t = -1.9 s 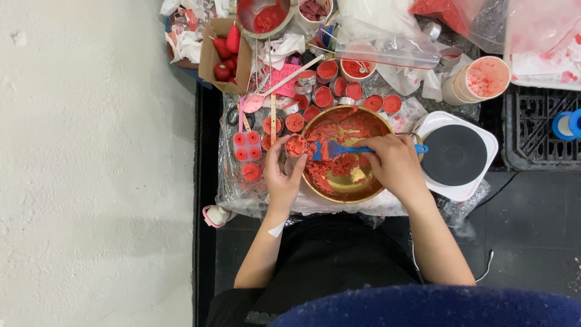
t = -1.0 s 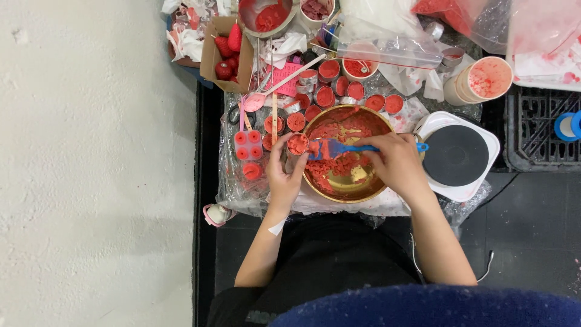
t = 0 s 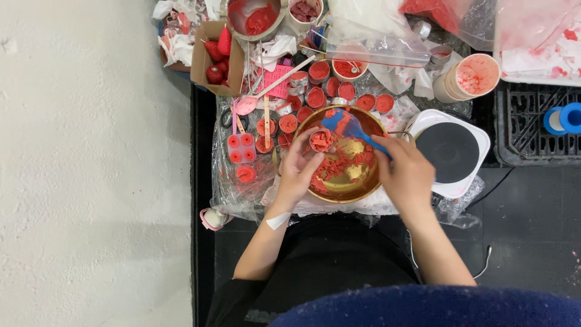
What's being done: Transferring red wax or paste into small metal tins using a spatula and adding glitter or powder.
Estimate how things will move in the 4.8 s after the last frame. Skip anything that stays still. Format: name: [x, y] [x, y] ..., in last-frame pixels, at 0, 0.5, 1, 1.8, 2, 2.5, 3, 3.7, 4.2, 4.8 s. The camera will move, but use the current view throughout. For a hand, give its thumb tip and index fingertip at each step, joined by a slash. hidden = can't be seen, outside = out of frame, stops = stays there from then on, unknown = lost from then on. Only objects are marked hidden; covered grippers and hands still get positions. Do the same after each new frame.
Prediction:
small metal tealight tin of red wax: [320, 140] [325, 150] [326, 148] [331, 157] [331, 157] [325, 155] [323, 155] [331, 162] [322, 155] [319, 157]
blue silicone spatula: [365, 138] [373, 151] stops
left hand: [322, 155]/[317, 130] [323, 156]/[324, 139] [317, 154]/[322, 135] [327, 170]/[327, 145] [327, 168]/[327, 143] [325, 171]/[319, 144] [327, 163]/[311, 156] [333, 170]/[322, 154] [331, 164]/[317, 145] [327, 165]/[315, 145]
right hand: [376, 150]/[375, 137] [330, 154]/[327, 136] [334, 150]/[340, 135] [331, 157]/[327, 140] [336, 156]/[327, 137] [343, 152]/[331, 133] [338, 172]/[342, 141] [338, 157]/[333, 146] [327, 175]/[326, 146] [329, 174]/[323, 152]

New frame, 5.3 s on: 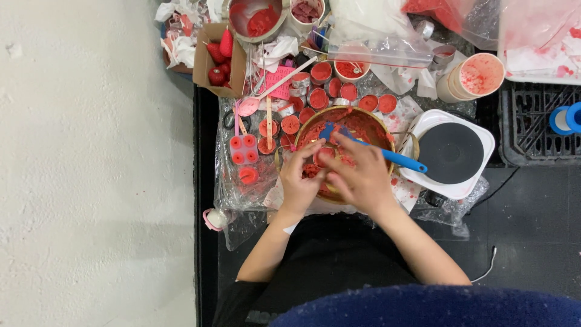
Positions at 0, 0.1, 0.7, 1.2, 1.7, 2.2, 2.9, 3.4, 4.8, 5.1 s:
small metal tealight tin of red wax: [323, 157] [320, 155] [324, 154] [330, 159] [330, 160] [330, 157] [290, 147] [293, 147] [316, 150] [317, 154]
left hand: [328, 162]/[318, 145] [329, 161]/[315, 143] [326, 162]/[315, 147] [331, 166]/[322, 154] [333, 167]/[322, 154] [335, 167]/[321, 152] [283, 152]/[287, 133] [288, 153]/[290, 134] [314, 153]/[310, 146] [315, 158]/[312, 149]
right hand: [329, 178]/[327, 156] [345, 165]/[339, 146] [333, 157]/[328, 140] [336, 152]/[329, 144] [330, 155]/[325, 147] [336, 151]/[325, 144] [326, 149]/[321, 136] [326, 151]/[326, 141] [321, 150]/[324, 139] [324, 151]/[324, 144]

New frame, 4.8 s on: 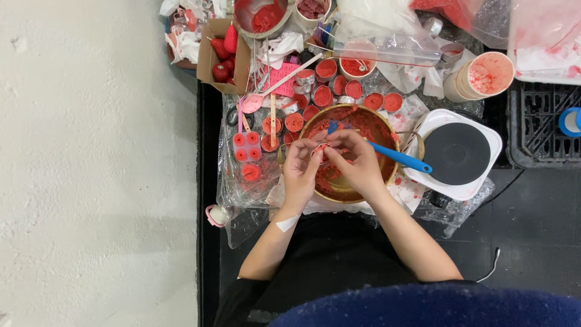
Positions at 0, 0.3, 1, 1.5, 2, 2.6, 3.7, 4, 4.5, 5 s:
small metal tealight tin of red wax: [322, 150] [323, 154] [320, 155] [331, 158] [335, 162] [329, 159] [306, 153] [309, 153] [321, 157] [324, 161]
left hand: [319, 153]/[316, 146] [320, 158]/[318, 149] [313, 152]/[313, 145] [325, 167]/[326, 146] [334, 174]/[335, 151] [331, 173]/[324, 149] [317, 163]/[300, 136] [320, 162]/[305, 139] [329, 167]/[318, 147] [330, 170]/[321, 150]
right hand: [327, 150]/[330, 139] [330, 151]/[330, 144] [339, 148]/[331, 142] [331, 152]/[335, 142] [333, 161]/[342, 150] [348, 148]/[333, 144] [329, 176]/[324, 167] [331, 167]/[332, 159] [332, 156]/[331, 148] [330, 158]/[328, 146]

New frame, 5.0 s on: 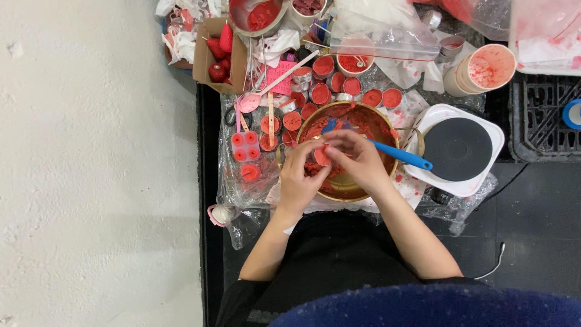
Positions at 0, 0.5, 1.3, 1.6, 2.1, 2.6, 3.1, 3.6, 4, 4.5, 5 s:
small metal tealight tin of red wax: [322, 155] [322, 155] [324, 159] [323, 155] [327, 157] [320, 150] [317, 149] [313, 148] [322, 153] [322, 146] [326, 146]
left hand: [329, 164]/[319, 144] [329, 163]/[316, 143] [329, 164]/[319, 148] [328, 163]/[317, 143] [326, 164]/[319, 146] [328, 162]/[307, 126] [326, 155]/[303, 130] [324, 161]/[303, 128] [336, 166]/[310, 131] [335, 157]/[307, 128] [333, 157]/[315, 128]
right hand: [328, 152]/[327, 139] [331, 153]/[326, 135] [331, 153]/[327, 139] [333, 163]/[329, 137] [324, 161]/[323, 140] [344, 154]/[340, 128] [341, 152]/[347, 146] [344, 148]/[347, 142] [349, 148]/[348, 125] [349, 148]/[349, 139] [342, 153]/[349, 149]

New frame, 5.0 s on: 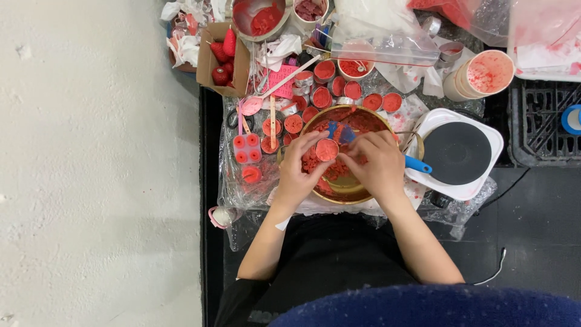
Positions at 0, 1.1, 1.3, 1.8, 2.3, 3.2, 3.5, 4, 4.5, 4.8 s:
small metal tealight tin of red wax: [326, 150] [342, 145] [350, 144] [339, 157] [331, 151] [328, 150] [328, 153] [329, 152] [324, 150] [330, 152]
left hand: [333, 161]/[316, 132] [327, 165]/[317, 144] [324, 162]/[322, 146] [332, 163]/[328, 146] [324, 161]/[319, 154] [320, 159]/[317, 152] [321, 159]/[317, 150] [320, 159]/[315, 150] [318, 159]/[312, 150] [325, 162]/[318, 156]
right hand: [342, 157]/[349, 153] [350, 155]/[353, 125] [360, 152]/[351, 124] [348, 162]/[339, 131] [339, 157]/[345, 146] [340, 158]/[342, 148] [340, 158]/[345, 153] [339, 161]/[345, 155] [337, 162]/[338, 146] [344, 155]/[345, 149]

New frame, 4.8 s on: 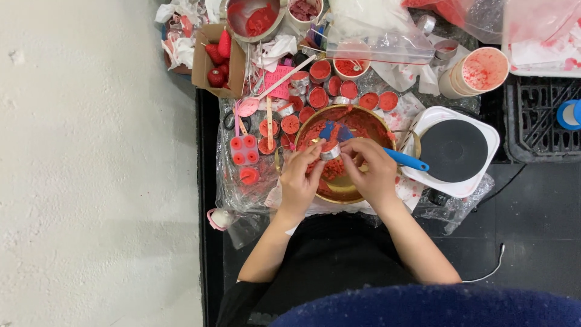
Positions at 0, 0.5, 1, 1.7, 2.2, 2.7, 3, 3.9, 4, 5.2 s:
left hand: [325, 160]/[317, 154] [320, 157]/[313, 151] [317, 155]/[312, 145] [314, 150]/[316, 139] [320, 162]/[319, 153] [326, 163]/[316, 134] [331, 162]/[324, 140] [334, 159]/[305, 138] [334, 158]/[307, 141] [329, 164]/[302, 125]
right hand: [344, 152]/[345, 146] [343, 155]/[348, 153] [337, 159]/[342, 150] [340, 155]/[344, 142] [346, 153]/[348, 141] [344, 161]/[346, 153] [341, 160]/[341, 146] [343, 155]/[348, 129] [346, 152]/[350, 130] [340, 165]/[352, 128]

